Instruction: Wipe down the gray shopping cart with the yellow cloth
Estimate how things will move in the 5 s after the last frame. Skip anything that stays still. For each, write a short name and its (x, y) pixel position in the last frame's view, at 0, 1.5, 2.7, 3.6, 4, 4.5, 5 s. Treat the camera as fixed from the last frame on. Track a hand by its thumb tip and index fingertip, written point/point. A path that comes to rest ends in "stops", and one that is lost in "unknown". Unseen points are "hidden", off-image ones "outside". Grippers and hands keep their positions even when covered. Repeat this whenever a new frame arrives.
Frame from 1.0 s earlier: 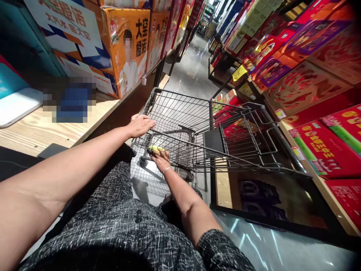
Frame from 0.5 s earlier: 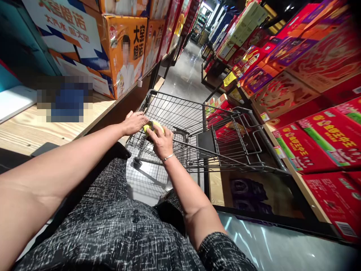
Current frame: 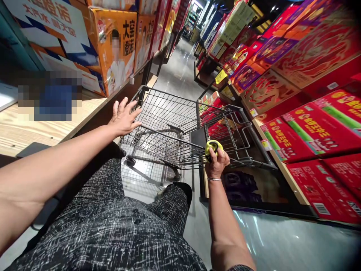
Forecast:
yellow cloth: (213, 148) (154, 154) (170, 132) (157, 153) (191, 146) (170, 154) (199, 156)
left hand: (141, 122)/(142, 112) (147, 137)/(159, 129) (148, 131)/(163, 125) (163, 129)/(165, 129) (163, 132)/(165, 128) (176, 142)/(178, 135) (178, 142)/(177, 135)
right hand: (210, 155)/(207, 148) (150, 161)/(146, 159) (170, 140)/(164, 136) (156, 158)/(152, 156) (186, 154)/(183, 150) (169, 162)/(164, 159) (193, 164)/(190, 160)

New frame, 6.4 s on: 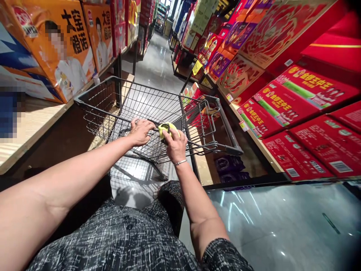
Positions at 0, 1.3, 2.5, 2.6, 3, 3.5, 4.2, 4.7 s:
yellow cloth: (168, 130) (212, 160) hidden hidden (227, 133) (189, 138) (137, 167) (225, 150)
left hand: (148, 137)/(155, 130) (145, 122)/(151, 112) (159, 146)/(161, 148) (158, 142)/(159, 146) (153, 134)/(159, 134) (155, 133)/(161, 130) (153, 133)/(158, 134) (150, 131)/(149, 137)
right hand: (171, 142)/(164, 133) (218, 169)/(209, 161) unknown

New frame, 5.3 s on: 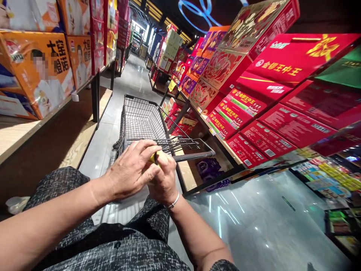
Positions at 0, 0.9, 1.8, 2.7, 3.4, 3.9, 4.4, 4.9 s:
gray wire shopping cart: (147, 128) (139, 136) (134, 133) (135, 130) (140, 138) stops
yellow cloth: (155, 157) (191, 155) (156, 144) (140, 143) (109, 129) (132, 137) (137, 141) (114, 105)
left hand: (158, 166)/(161, 149) (117, 144)/(121, 134) (143, 170)/(145, 154) (108, 142)/(113, 141) (99, 118)/(98, 114) (95, 112)/(92, 109) (87, 109)/(90, 100) (90, 104)/(94, 93)
right hand: (152, 172)/(150, 162) (193, 163)/(190, 153) (159, 150)/(154, 143) (142, 148)/(139, 142) (113, 134)/(107, 125) (135, 141)/(129, 134) (140, 146)/(135, 139) (121, 113)/(113, 105)

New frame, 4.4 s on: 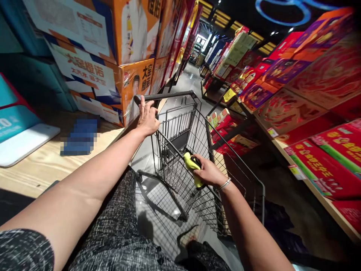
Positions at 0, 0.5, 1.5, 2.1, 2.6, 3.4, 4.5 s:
gray wire shopping cart: (195, 166) (195, 161) (189, 157) (191, 156) (193, 158) (191, 161) (194, 162)
yellow cloth: (192, 166) (176, 119) (189, 134) (204, 126) (213, 120) (171, 170) (201, 161)
left hand: (155, 122)/(159, 114) (158, 117)/(163, 107) (163, 114)/(165, 105) (162, 114)/(165, 104) (162, 114)/(165, 104) (159, 109)/(164, 100) (168, 133)/(171, 111)
right hand: (196, 173)/(190, 161) (180, 128)/(175, 119) (189, 143)/(186, 136) (202, 133)/(204, 128) (210, 128)/(207, 124) (170, 174)/(168, 169) (202, 165)/(197, 163)

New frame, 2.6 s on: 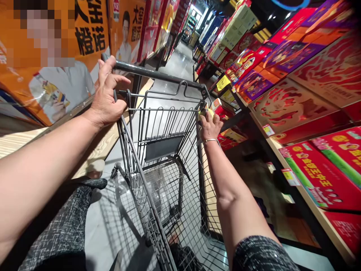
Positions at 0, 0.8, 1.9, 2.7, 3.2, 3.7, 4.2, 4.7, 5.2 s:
gray wire shopping cart: (175, 173) (173, 173) (178, 176) (179, 177) (181, 180) (176, 172) (175, 178) (174, 174) (174, 179)
yellow cloth: (206, 113) (149, 176) (188, 163) (166, 180) (159, 160) (189, 152) (210, 146) (182, 185) (167, 188)
left hand: (125, 103)/(130, 84) (122, 93)/(128, 77) (140, 133)/(141, 97) (166, 149)/(171, 146) (164, 145)/(169, 137) (159, 143)/(167, 139) (161, 144)/(169, 135) (167, 179)/(164, 175) (164, 173)/(167, 168)
right hand: (202, 124)/(198, 119) (148, 182)/(147, 175) (188, 169)/(183, 165) (166, 192)/(163, 180) (151, 163)/(156, 149) unknown

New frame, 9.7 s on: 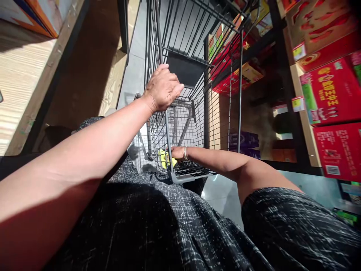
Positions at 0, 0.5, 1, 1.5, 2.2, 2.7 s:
gray wire shopping cart: (187, 98) (189, 100) (189, 105) (198, 104) (209, 106) (243, 121)
yellow cloth: (166, 158) (175, 162) (189, 169) (187, 164) (243, 154) (250, 108)
left hand: (185, 85)/(179, 95) (187, 90)/(182, 97) (185, 93)/(178, 100) (192, 99)/(181, 104) (232, 149)/(223, 130) (191, 98)/(197, 68)

